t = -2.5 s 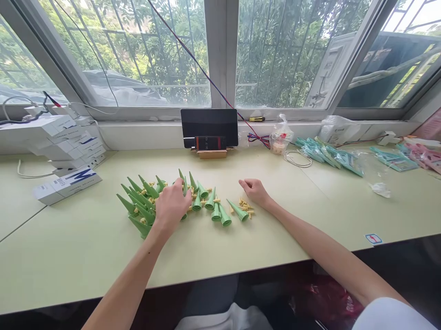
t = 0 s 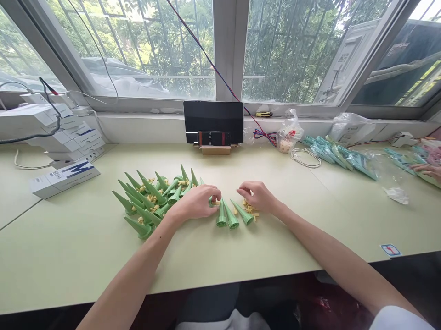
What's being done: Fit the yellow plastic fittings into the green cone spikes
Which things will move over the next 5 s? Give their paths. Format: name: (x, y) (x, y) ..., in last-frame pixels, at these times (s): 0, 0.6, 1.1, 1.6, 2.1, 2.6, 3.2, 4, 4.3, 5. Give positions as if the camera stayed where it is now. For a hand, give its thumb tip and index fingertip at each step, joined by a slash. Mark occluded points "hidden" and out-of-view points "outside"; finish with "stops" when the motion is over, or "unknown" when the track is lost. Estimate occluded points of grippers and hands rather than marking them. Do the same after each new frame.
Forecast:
green plastic cone spike: (222, 215) (222, 215) (222, 215) (222, 215) (222, 206) (222, 189) (221, 185) stops
small yellow plastic fitting: hidden hidden hidden hidden hidden (248, 199) (245, 189) (238, 192) stops
left hand: (217, 206)/(219, 206) (222, 201)/(214, 210) (228, 205)/(219, 213) (226, 204)/(218, 212) (227, 196)/(221, 203) (224, 185)/(223, 188) (225, 182)/(221, 183) (234, 191)/(236, 196) (236, 192)/(235, 197) (233, 191)/(233, 200)
right hand: (239, 190)/(241, 196) (239, 191)/(242, 198) (243, 190)/(245, 197) (249, 196)/(252, 199) (251, 202)/(252, 203) (251, 200)/(253, 201) (246, 188)/(247, 190) (240, 191)/(238, 192) (242, 188)/(242, 191) (241, 189)/(238, 190)

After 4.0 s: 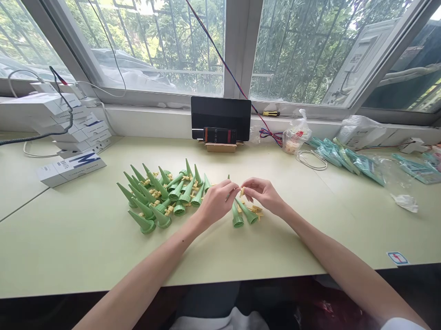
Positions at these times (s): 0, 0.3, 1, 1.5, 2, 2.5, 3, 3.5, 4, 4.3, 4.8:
left hand: (238, 189)/(240, 194) (240, 191)/(239, 195) (237, 189)/(236, 198) (237, 189)/(234, 201) (230, 178)/(225, 189) (231, 183)/(228, 187) (228, 183)/(228, 188) (227, 183)/(230, 184) (227, 182)/(232, 178) (229, 185)/(230, 184) (229, 184)/(226, 190)

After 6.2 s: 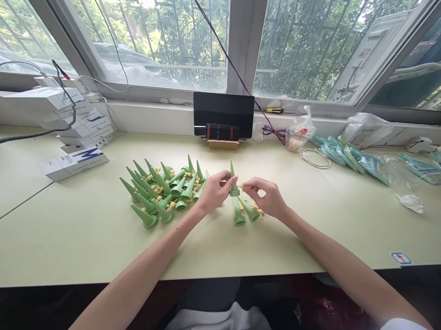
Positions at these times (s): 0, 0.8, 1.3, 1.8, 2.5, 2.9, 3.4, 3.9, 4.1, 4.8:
left hand: (239, 178)/(231, 186) (240, 178)/(232, 186) (241, 180)/(232, 188) (241, 182)/(231, 188) (242, 182)/(236, 186) (241, 185)/(243, 183) (240, 179)/(239, 180) stops

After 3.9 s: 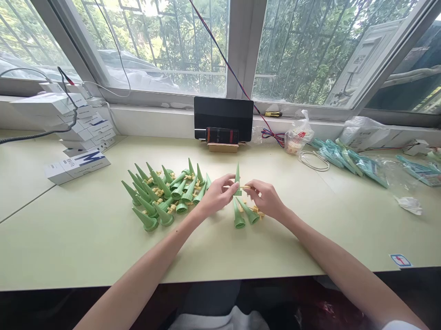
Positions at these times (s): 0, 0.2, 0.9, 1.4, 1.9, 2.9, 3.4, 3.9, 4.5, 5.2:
left hand: (242, 183)/(241, 182) (243, 186)/(242, 182) (241, 184)/(239, 181) (242, 182)/(240, 184) (244, 188)/(244, 181) (242, 180)/(238, 189) (243, 183)/(238, 190) (244, 185)/(240, 188) (244, 186)/(243, 186) (242, 182)/(237, 188)
right hand: (246, 188)/(246, 194) (245, 189)/(247, 197) (245, 187)/(244, 193) (246, 191)/(245, 194) (247, 186)/(252, 198) (246, 187)/(243, 185) (247, 188)/(246, 193) (246, 186)/(251, 195) (246, 186)/(249, 195) (245, 188)/(244, 184)

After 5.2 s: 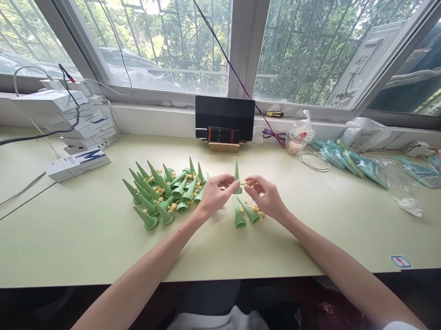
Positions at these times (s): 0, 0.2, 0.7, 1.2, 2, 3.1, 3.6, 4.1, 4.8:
left hand: (243, 182)/(237, 187) (242, 181)/(238, 188) (246, 186)/(244, 184) (244, 191)/(248, 184) (245, 191)/(246, 179) (246, 191)/(243, 179) (244, 190)/(244, 178) (243, 188)/(242, 175) (246, 187)/(242, 179)
right hand: (246, 187)/(245, 184) (246, 189)/(244, 188) (249, 187)/(247, 192) (249, 183)/(253, 194) (251, 180)/(251, 190) (248, 186)/(251, 194) (249, 183)/(251, 194) (250, 180)/(250, 190) (250, 187)/(247, 191)

